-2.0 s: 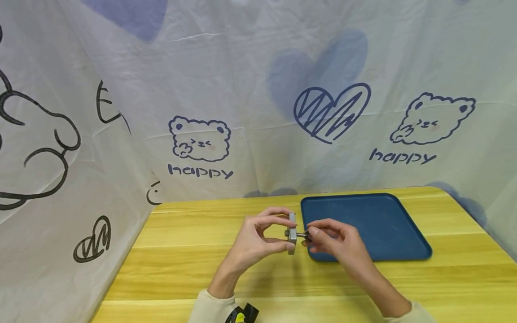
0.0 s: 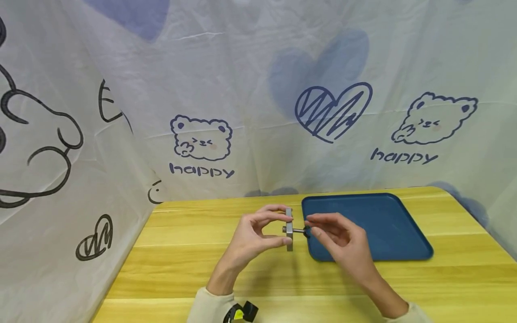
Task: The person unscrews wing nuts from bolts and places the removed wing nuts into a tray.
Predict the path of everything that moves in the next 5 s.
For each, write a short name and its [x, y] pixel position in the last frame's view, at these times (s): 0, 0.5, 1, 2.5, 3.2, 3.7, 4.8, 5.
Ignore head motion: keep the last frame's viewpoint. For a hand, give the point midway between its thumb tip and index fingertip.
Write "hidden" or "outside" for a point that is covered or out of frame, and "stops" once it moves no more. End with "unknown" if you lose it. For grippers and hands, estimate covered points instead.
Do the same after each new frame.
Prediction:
right hand: [308, 223] [304, 228] [305, 230] [306, 222] [307, 229] [305, 234] [308, 223] [307, 221]

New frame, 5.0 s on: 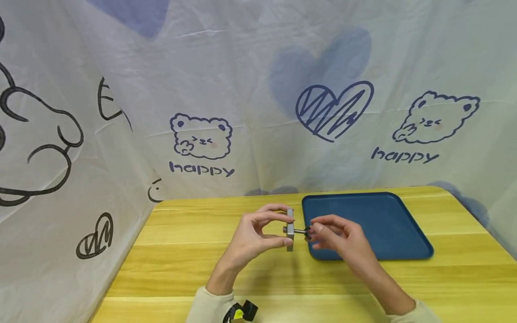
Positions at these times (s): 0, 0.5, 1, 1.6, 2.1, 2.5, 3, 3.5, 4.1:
right hand: [307, 221] [304, 228] [305, 231] [301, 236] [300, 235] [306, 221] [304, 227] [306, 229] [304, 234]

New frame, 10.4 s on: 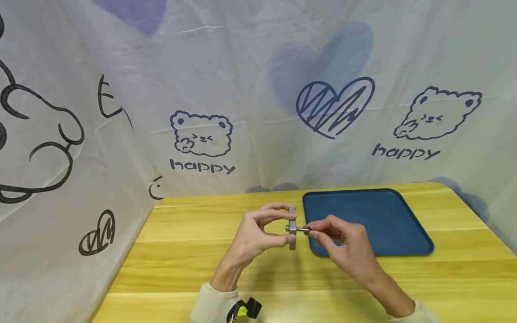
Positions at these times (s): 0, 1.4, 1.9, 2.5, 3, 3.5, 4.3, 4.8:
gray plate with metal bolt: [292, 228] [291, 228] [289, 225] [297, 229] [295, 228] [271, 219] [271, 234] [283, 247]
small black wing nut: [310, 231] [311, 229] [310, 225] [314, 231] [312, 232] [320, 219] [355, 210] [354, 221]
left hand: [291, 224] [287, 222] [287, 221] [297, 226] [293, 224] [269, 217] [271, 226] [283, 240]
right hand: [306, 230] [307, 233] [308, 220] [308, 223] [308, 227] [318, 218] [348, 205] [347, 217]

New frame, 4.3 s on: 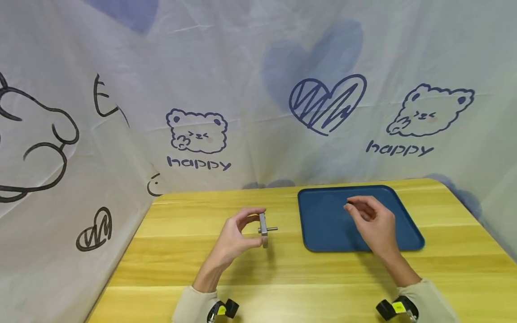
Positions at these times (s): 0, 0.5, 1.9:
gray plate with metal bolt: [264, 230] [277, 242] [302, 262]
small black wing nut: [347, 206] [347, 217] [342, 215]
left hand: [264, 222] [277, 235] [296, 255]
right hand: [340, 201] [340, 213] [339, 212]

